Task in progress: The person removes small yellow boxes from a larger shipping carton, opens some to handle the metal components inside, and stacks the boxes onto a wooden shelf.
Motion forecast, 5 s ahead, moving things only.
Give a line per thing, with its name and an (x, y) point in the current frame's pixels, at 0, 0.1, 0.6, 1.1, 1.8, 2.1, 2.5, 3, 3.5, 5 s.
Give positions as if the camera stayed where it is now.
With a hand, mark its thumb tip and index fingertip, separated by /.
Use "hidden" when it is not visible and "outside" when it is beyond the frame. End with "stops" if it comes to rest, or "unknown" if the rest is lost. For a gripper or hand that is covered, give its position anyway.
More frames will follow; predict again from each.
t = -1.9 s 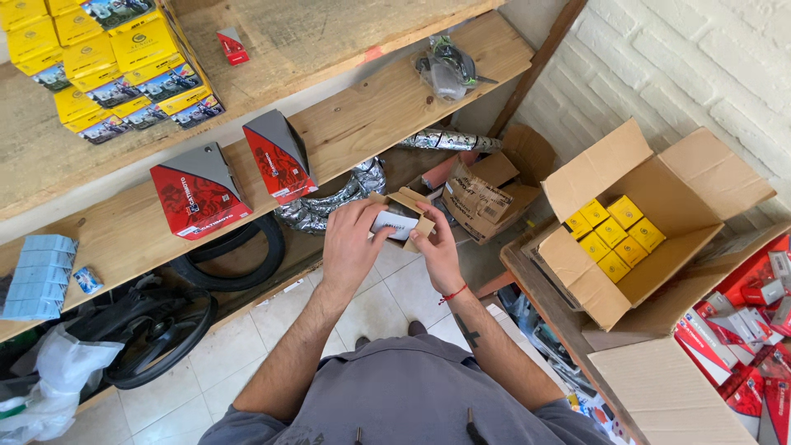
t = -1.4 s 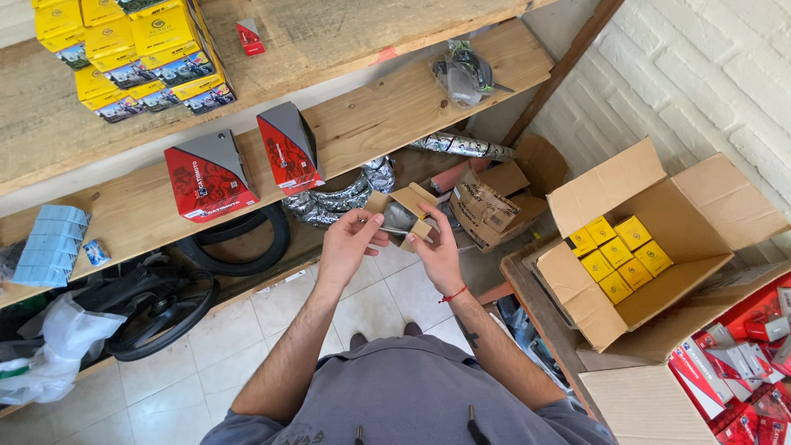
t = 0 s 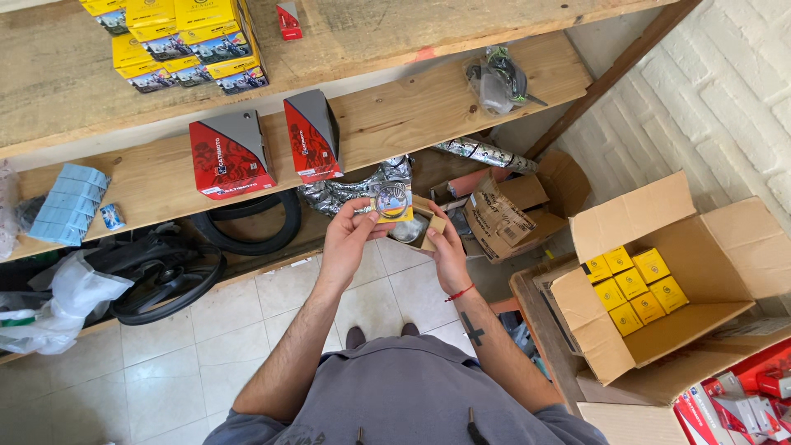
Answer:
small yellow product box: (417, 227) (416, 227) (411, 221) (412, 219) (396, 225) (387, 219) (392, 222) (365, 226) (300, 232) (135, 140)
flat packet of metal rings: (392, 203) (391, 202) (408, 222) (410, 219) hidden hidden hidden hidden hidden hidden
left hand: (374, 215)/(374, 201) (374, 215)/(375, 200) (391, 228)/(395, 212) (377, 216)/(382, 208) (395, 238)/(376, 208) (385, 226)/(367, 215) (350, 207)/(350, 199) (362, 240)/(367, 225) (293, 246)/(285, 223) (130, 166)/(106, 134)
right hand: (429, 229)/(431, 203) (428, 229)/(431, 202) (425, 230)/(431, 201) (430, 228)/(434, 198) (404, 235)/(415, 198) (377, 274)/(403, 199) (386, 254)/(409, 202) (363, 255)/(379, 204) (309, 270)/(334, 205) (379, 293)/(379, 298)

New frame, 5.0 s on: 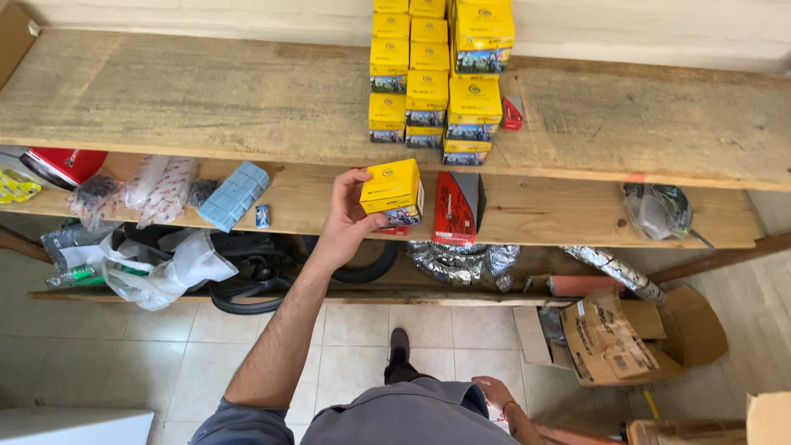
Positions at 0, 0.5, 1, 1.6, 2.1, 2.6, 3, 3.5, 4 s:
small yellow product box: (393, 193) (370, 95) (384, 98) (383, 94) (383, 94) (383, 94) hidden hidden hidden
left hand: (382, 214)/(371, 180) (369, 121)/(351, 85) (387, 126)/(367, 82) (369, 133)/(356, 98) (345, 284)/(343, 288) (396, 311)/(394, 314) (517, 362)/(517, 365) (718, 442)/outside outside
right hand: (473, 377)/(468, 380) (466, 310)/(463, 312) (457, 312)/(454, 315) (448, 311)/(445, 313) (437, 370)/(435, 370) outside outside outside outside

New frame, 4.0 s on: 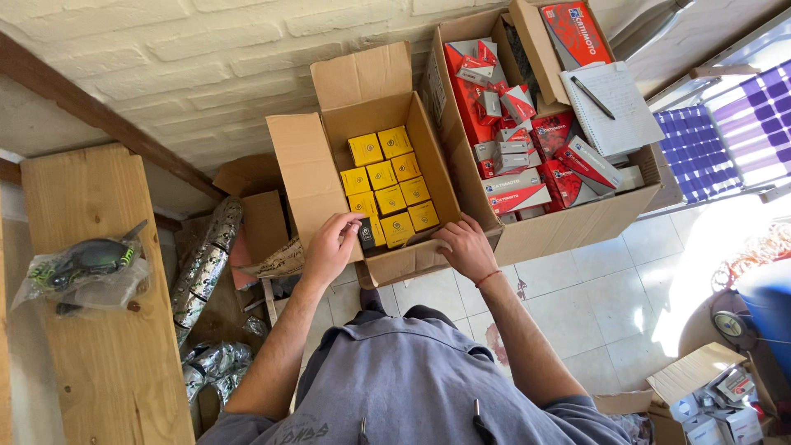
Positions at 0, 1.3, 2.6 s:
yellow product box with dark side: (370, 231) hidden (396, 172)
left hand: (356, 227)/(363, 217) (369, 238)/(369, 215) (389, 183)/(374, 158)
right hand: (435, 252)/(435, 237) (422, 234)/(426, 232) (403, 206)/(417, 150)

